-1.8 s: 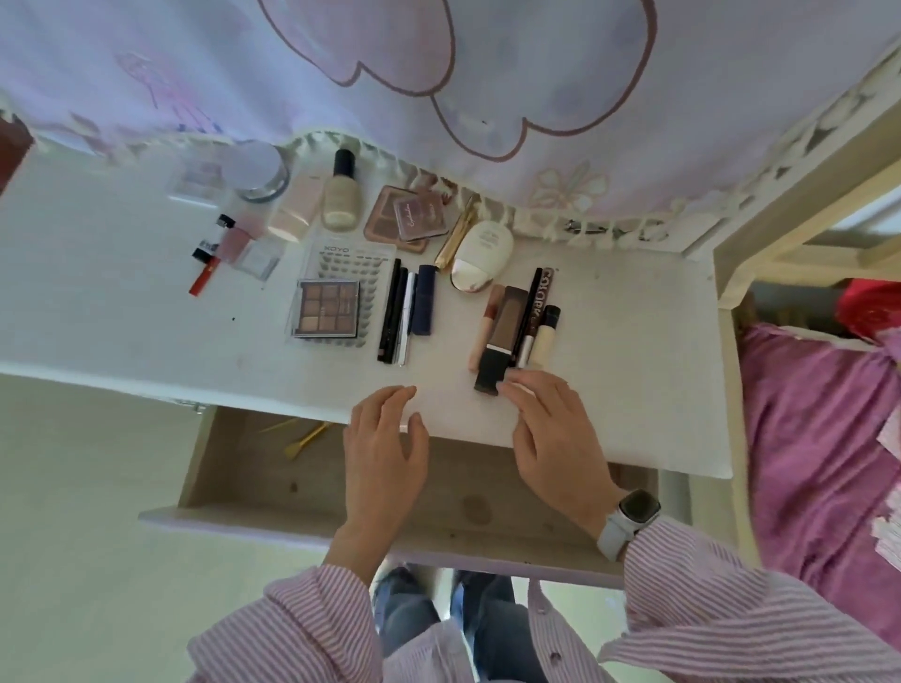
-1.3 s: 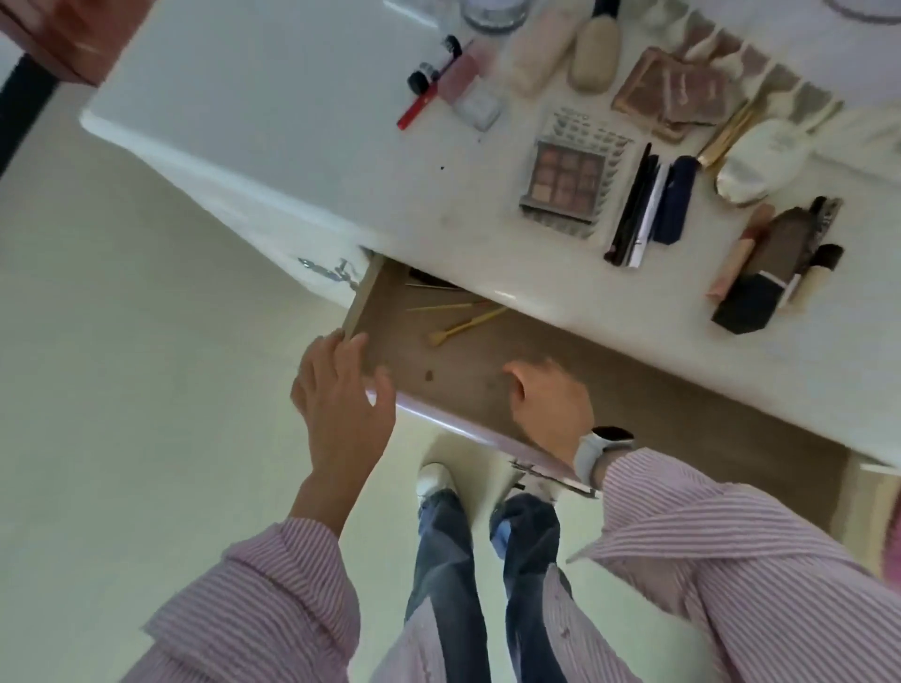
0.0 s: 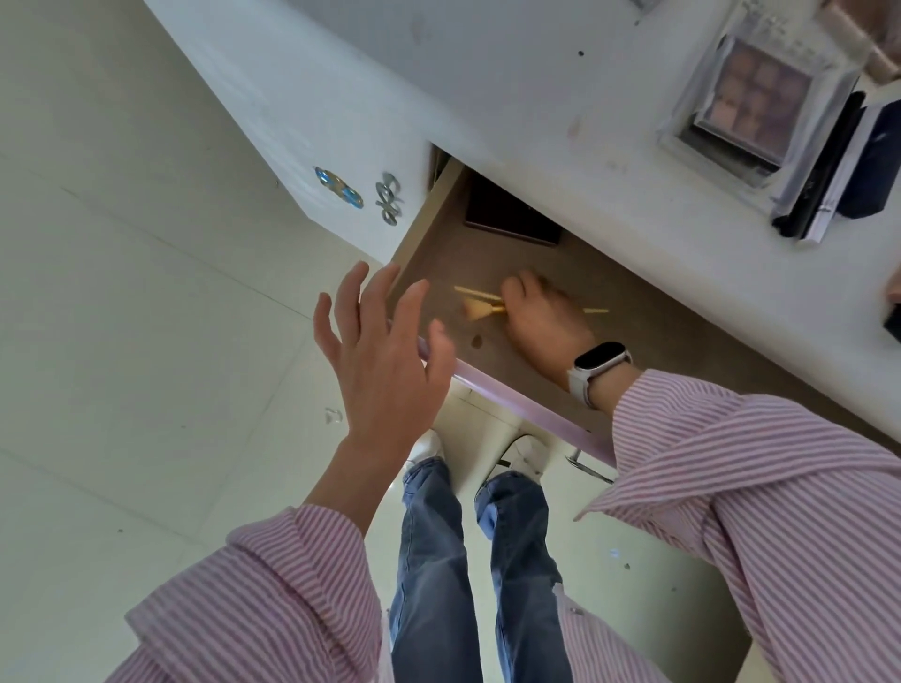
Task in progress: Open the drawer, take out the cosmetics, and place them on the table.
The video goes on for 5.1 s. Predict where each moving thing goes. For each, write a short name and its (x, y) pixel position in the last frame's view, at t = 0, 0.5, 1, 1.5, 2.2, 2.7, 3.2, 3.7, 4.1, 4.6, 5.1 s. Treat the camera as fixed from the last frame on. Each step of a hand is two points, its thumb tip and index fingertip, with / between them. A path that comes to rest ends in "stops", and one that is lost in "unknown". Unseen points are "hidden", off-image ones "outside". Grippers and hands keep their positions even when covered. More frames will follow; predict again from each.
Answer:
wooden drawer with lilac front: (648, 345) (648, 345) (648, 345) (648, 345) (648, 345) (648, 345) (648, 345) (648, 345) (788, 501) (819, 480) (809, 476)
yellow makeup brushes: (501, 306) (502, 319) (513, 325) (549, 293) outside outside outside stops
lilac rectangular makeup palette: (511, 214) (519, 242) (494, 280) (505, 273) outside outside stops
left hand: (424, 316)/(418, 289) (426, 318)/(419, 296) (427, 319)/(418, 298) (396, 291)/(401, 266) outside outside (366, 2)/outside (532, 442)/(518, 403) (528, 418)/(531, 402) (548, 395)/(549, 381) (551, 385)/(550, 373)
right hand: (517, 299)/(514, 304) (518, 312)/(497, 267) (496, 327)/(505, 263) (513, 316)/(503, 248) outside outside outside (709, 541)/(707, 500) (757, 540)/(776, 539) (760, 515)/(810, 521) (765, 514)/(811, 524)

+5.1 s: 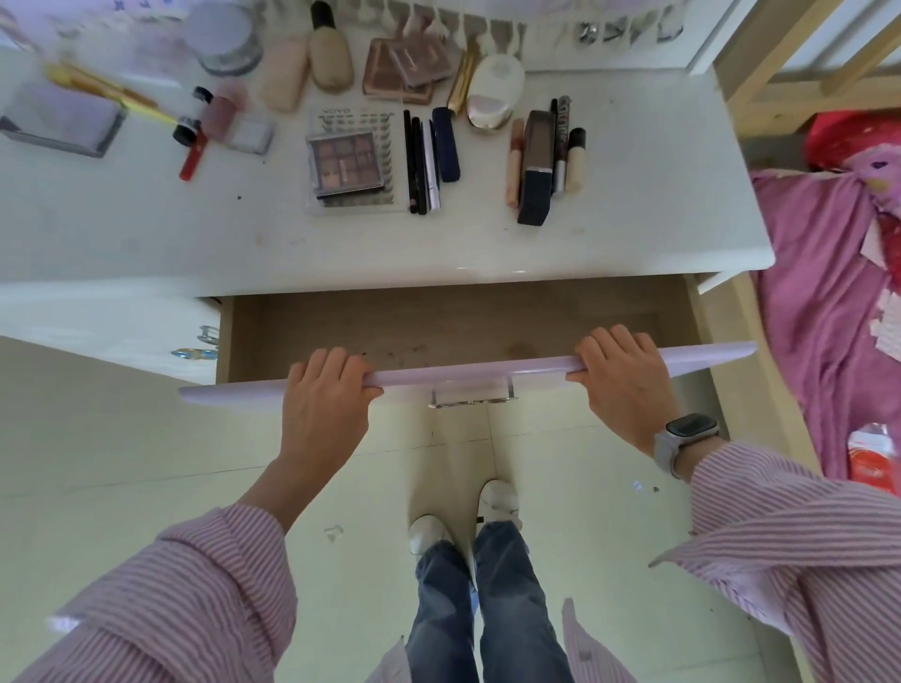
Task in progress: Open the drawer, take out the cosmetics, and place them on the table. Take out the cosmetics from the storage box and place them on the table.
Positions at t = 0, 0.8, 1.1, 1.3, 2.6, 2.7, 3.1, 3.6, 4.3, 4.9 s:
left hand: (370, 388)/(358, 381) (378, 355)/(341, 262) (385, 343)/(333, 243) (370, 333)/(327, 266) unknown
right hand: (575, 374)/(592, 361) (561, 337)/(581, 249) (558, 326)/(585, 232) (565, 323)/(587, 258) unknown

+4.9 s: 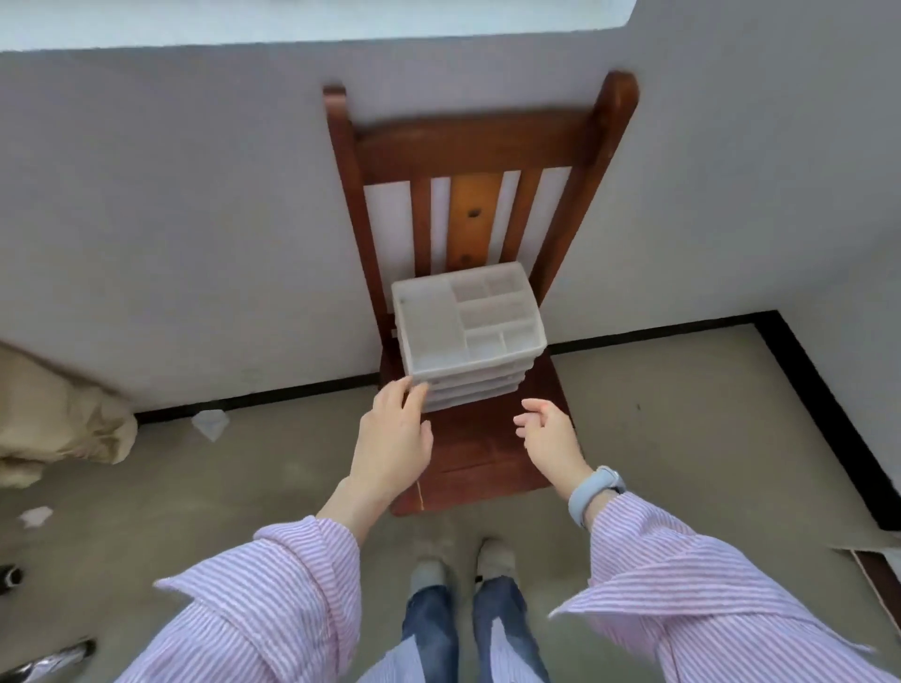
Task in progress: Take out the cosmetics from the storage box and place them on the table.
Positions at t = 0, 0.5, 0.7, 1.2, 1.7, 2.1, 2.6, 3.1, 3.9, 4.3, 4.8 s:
clear plastic organizer drawer: (476, 377) (475, 376) (476, 379) (485, 385) (500, 400) (499, 404) (498, 401) (497, 403) (497, 408) stops
square silver compact: hidden hidden hidden hidden (466, 391) (466, 391) (455, 395) (476, 393) (505, 412) (577, 390) (590, 415)
pink rounded compact: hidden hidden hidden hidden (507, 379) (507, 379) (507, 379) (507, 379) (507, 379) (507, 379) (538, 400)
left hand: (421, 420)/(421, 379) (427, 423)/(426, 376) (428, 420)/(425, 377) (438, 370)/(429, 378) (449, 373)/(445, 369) (455, 437)/(461, 435) (455, 432)/(460, 434) (450, 436)/(458, 435) (449, 453)/(457, 450) (448, 451)/(458, 448) (530, 417)/(525, 381)
right hand: (531, 420)/(516, 405) (480, 390)/(478, 370) (480, 399)/(476, 376) (484, 388)/(482, 378) (503, 430)/(501, 420) (519, 436)/(504, 432) (470, 409)/(456, 390) (482, 413)/(482, 392) (513, 408)/(507, 403) (601, 381)/(582, 389) (609, 411)/(588, 414)

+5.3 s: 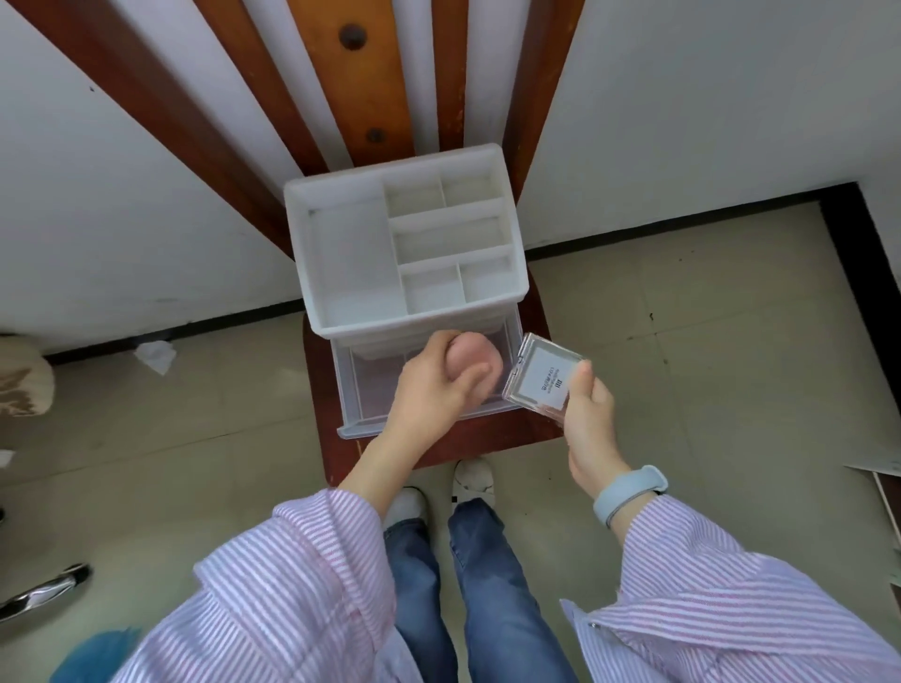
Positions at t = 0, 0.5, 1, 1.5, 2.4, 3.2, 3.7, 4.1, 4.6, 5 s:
clear plastic organizer drawer: (427, 377) (432, 372) (428, 333) (420, 337) stops
clear plastic organizer drawer: hidden hidden hidden (418, 347) (432, 384) stops
square silver compact: (545, 376) (363, 421) (302, 458) (328, 460) (350, 447) (351, 461) (358, 467) (357, 467) (358, 479) (397, 491)
pink rounded compact: (473, 362) hidden hidden hidden hidden hidden hidden hidden hidden (374, 474)
black pencil and yellow brush: hidden hidden hidden hidden hidden (444, 344) (437, 344) (413, 362) (419, 365) (402, 437)
left hand: (479, 358)/(465, 332) (362, 410)/(345, 378) (302, 445)/(268, 418) (330, 449)/(300, 428) (353, 436)/(328, 407) (354, 450)/(327, 424) (360, 456)/(334, 428) (360, 456)/(334, 428) (364, 467)/(335, 434) (404, 501)/(398, 454)
right hand: (584, 359)/(553, 366) (441, 387)/(427, 390) (430, 377)/(437, 342) (425, 348)/(421, 329) (439, 423)/(431, 421) (459, 420)/(443, 449) (455, 377)/(462, 331) (456, 391)/(453, 349) (449, 384)/(448, 368) (436, 436)/(417, 420)

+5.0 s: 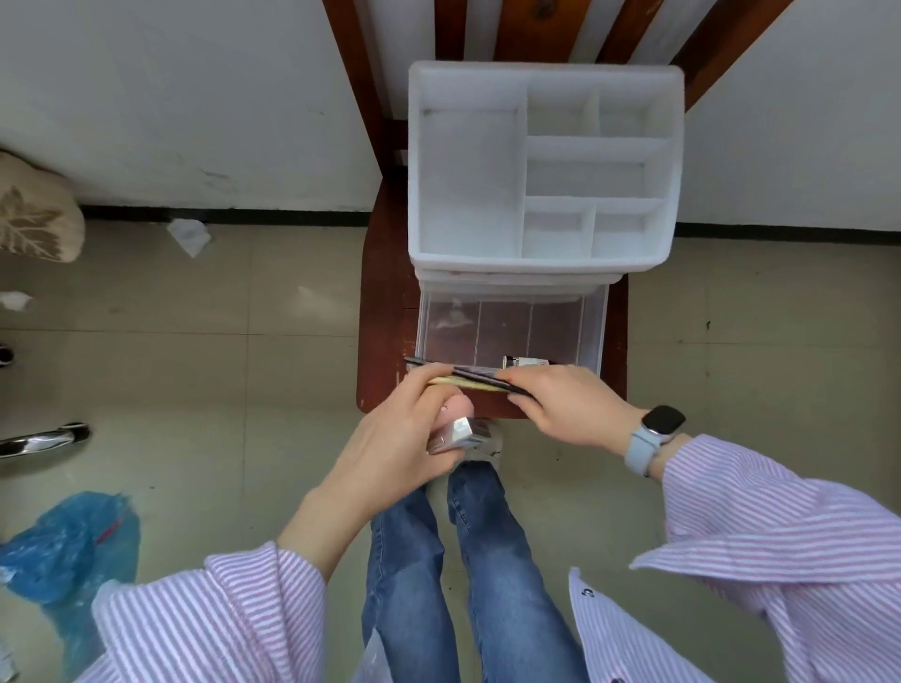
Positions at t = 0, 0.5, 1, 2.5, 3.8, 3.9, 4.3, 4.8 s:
clear plastic organizer drawer: (511, 334) (511, 334) (511, 334) (512, 291) hidden hidden hidden hidden
square silver compact: (459, 435) (450, 439) (426, 449) (378, 416) hidden hidden hidden hidden
pink rounded compact: (453, 411) (452, 417) (414, 426) hidden hidden hidden hidden hidden
black pencil and yellow brush: (472, 379) (455, 385) (430, 380) (313, 374) hidden hidden hidden hidden
small white tube with black cap: (525, 362) (525, 362) (525, 362) (532, 335) hidden hidden hidden hidden
left hand: (460, 447)/(464, 396) (453, 443)/(445, 411) (430, 459)/(428, 421) (377, 401)/(367, 390) unknown
right hand: (504, 388)/(483, 366) (473, 394)/(464, 376) (538, 320)/(523, 331) (513, 303)/(507, 292) unknown

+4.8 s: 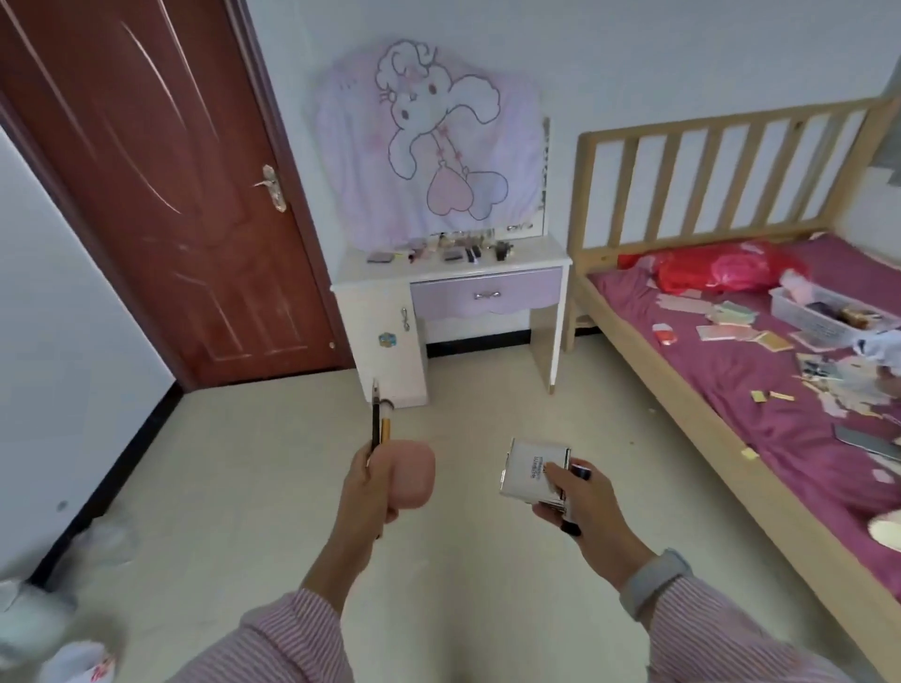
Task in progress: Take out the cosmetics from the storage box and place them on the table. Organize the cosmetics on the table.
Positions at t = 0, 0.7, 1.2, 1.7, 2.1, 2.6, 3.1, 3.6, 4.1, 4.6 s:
square silver compact: (536, 470) (477, 274) (427, 251) (383, 267) (384, 266) (386, 265) (385, 261) (386, 253) stops
pink rounded compact: (404, 473) (410, 282) (380, 263) (360, 273) (364, 268) (368, 267) (370, 266) (374, 264) (370, 265) (368, 238)
black pencil and yellow brush: (380, 430) (402, 233) (374, 217) (347, 229) (347, 225) (350, 224) stops
small white tube with black cap: (576, 499) (495, 280) (441, 251) (394, 268) (395, 266) (398, 261) stops
left hand: (386, 448)/(391, 439) (401, 269)/(403, 269) (371, 253)/(368, 257) (355, 267)/(350, 269) (361, 263)/(354, 265) (363, 264)/(355, 262) (371, 266)/(360, 262) (373, 262)/(366, 258) (358, 271)/(353, 269) (358, 242)/(365, 246)
right hand: (544, 469)/(544, 464) (481, 270)/(480, 270) (430, 249)/(429, 247) (388, 269)/(387, 265) (388, 264)/(390, 267) (397, 260)/(401, 258) (392, 266)/(392, 261) (395, 262)/(395, 254) (370, 270)/(371, 261) (364, 244)/(369, 231)

